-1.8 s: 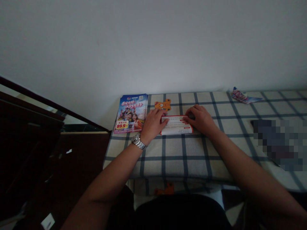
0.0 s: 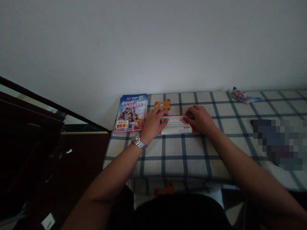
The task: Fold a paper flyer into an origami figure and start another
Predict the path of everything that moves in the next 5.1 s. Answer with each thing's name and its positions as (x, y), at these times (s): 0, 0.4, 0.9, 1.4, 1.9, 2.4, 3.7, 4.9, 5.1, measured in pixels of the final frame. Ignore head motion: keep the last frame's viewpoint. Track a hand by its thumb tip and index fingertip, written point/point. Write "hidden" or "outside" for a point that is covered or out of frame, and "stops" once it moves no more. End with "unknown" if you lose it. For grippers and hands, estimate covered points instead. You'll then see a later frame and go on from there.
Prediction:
left hand: (167, 119)/(168, 116) (168, 119)/(171, 116) (168, 120)/(172, 118) (169, 118)/(169, 122) (174, 123)/(171, 122) (173, 124)/(173, 121) (173, 128)/(173, 121) stops
right hand: (184, 117)/(186, 116) (184, 117)/(186, 116) (184, 118)/(182, 119) (184, 118)/(183, 120) (184, 118)/(183, 119) (184, 115)/(184, 120) (177, 127)/(177, 124) (177, 133)/(177, 124) (176, 133)/(177, 124)

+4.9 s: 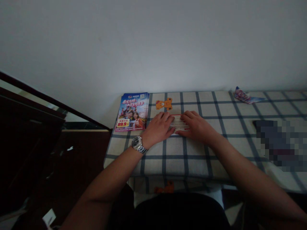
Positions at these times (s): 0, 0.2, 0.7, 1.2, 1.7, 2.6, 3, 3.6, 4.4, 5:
left hand: (175, 128)/(175, 121) (175, 128)/(174, 120) (176, 132)/(175, 120) (175, 134)/(175, 120) (175, 134)/(175, 120) (173, 135)/(175, 120) (171, 125)/(173, 120) (167, 121)/(169, 118) (170, 126)/(174, 120) (170, 127)/(174, 120)
right hand: (178, 132)/(179, 123) (178, 132)/(179, 123) (177, 133)/(179, 123) (176, 133)/(179, 123) (176, 134)/(179, 122) (175, 134)/(178, 123) (178, 134)/(176, 121) (186, 124)/(179, 119) (188, 124)/(178, 120) (188, 125)/(178, 121)

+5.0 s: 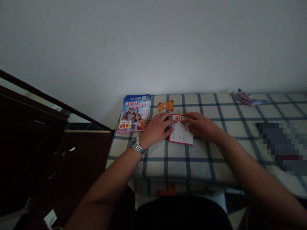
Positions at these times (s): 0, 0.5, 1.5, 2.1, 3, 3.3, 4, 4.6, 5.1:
left hand: (172, 129)/(176, 122) (172, 128)/(177, 122) (178, 134)/(182, 122) (179, 136)/(181, 123) (180, 136)/(182, 123) (180, 136)/(182, 122) (181, 135)/(182, 122) (181, 135)/(183, 122) (182, 135)/(188, 128)
right hand: (190, 127)/(181, 123) (190, 127)/(181, 123) (190, 127)/(181, 122) (191, 127)/(184, 122) (192, 119)/(189, 116) (191, 117)/(188, 115) (192, 127)/(189, 115) (193, 127)/(191, 122) (192, 127)/(194, 125)

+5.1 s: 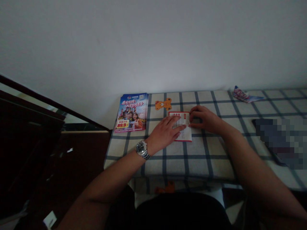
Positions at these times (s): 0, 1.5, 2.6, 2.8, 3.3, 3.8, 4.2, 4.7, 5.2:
left hand: (179, 133)/(185, 126) (188, 143)/(191, 131) (188, 143)/(191, 131) (188, 144)/(191, 131) (187, 143)/(190, 131) (187, 144)/(190, 131) (187, 143)/(191, 131) (188, 144)/(191, 131) (187, 141)/(191, 131)
right hand: (190, 125)/(191, 123) (190, 121)/(191, 121) (190, 115)/(190, 115) (190, 116)/(190, 116) (190, 123)/(189, 120) (190, 115)/(191, 115) stops

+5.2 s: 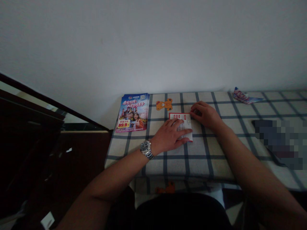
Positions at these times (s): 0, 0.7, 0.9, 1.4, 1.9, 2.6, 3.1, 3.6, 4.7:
folded white flyer with red border: (181, 128) (175, 121) stops
left hand: (189, 141)/(192, 131) (183, 129)/(185, 121) (182, 127)/(182, 121) (181, 126)/(181, 120) (180, 127)/(181, 123) (180, 128)/(182, 122) (179, 128)/(182, 123) (177, 129)/(182, 122) (177, 129)/(182, 123)
right hand: (191, 114)/(192, 114) (189, 119)/(185, 117) (189, 119)/(185, 118) (187, 122)/(184, 122) (186, 116)/(186, 116) (184, 117)/(185, 117) (185, 122)/(185, 121) (185, 127)/(184, 124) (186, 121)/(185, 121)

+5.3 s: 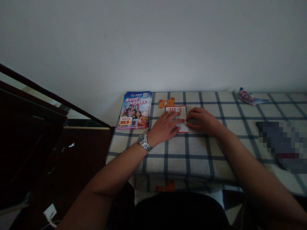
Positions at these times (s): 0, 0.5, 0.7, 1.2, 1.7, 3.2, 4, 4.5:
right hand: (188, 124)/(187, 122) (190, 131)/(189, 125) (190, 122)/(190, 121) (187, 119)/(188, 119) (188, 118)/(188, 118) (189, 121)/(187, 121) (189, 126)/(188, 127) (189, 125)/(188, 125)

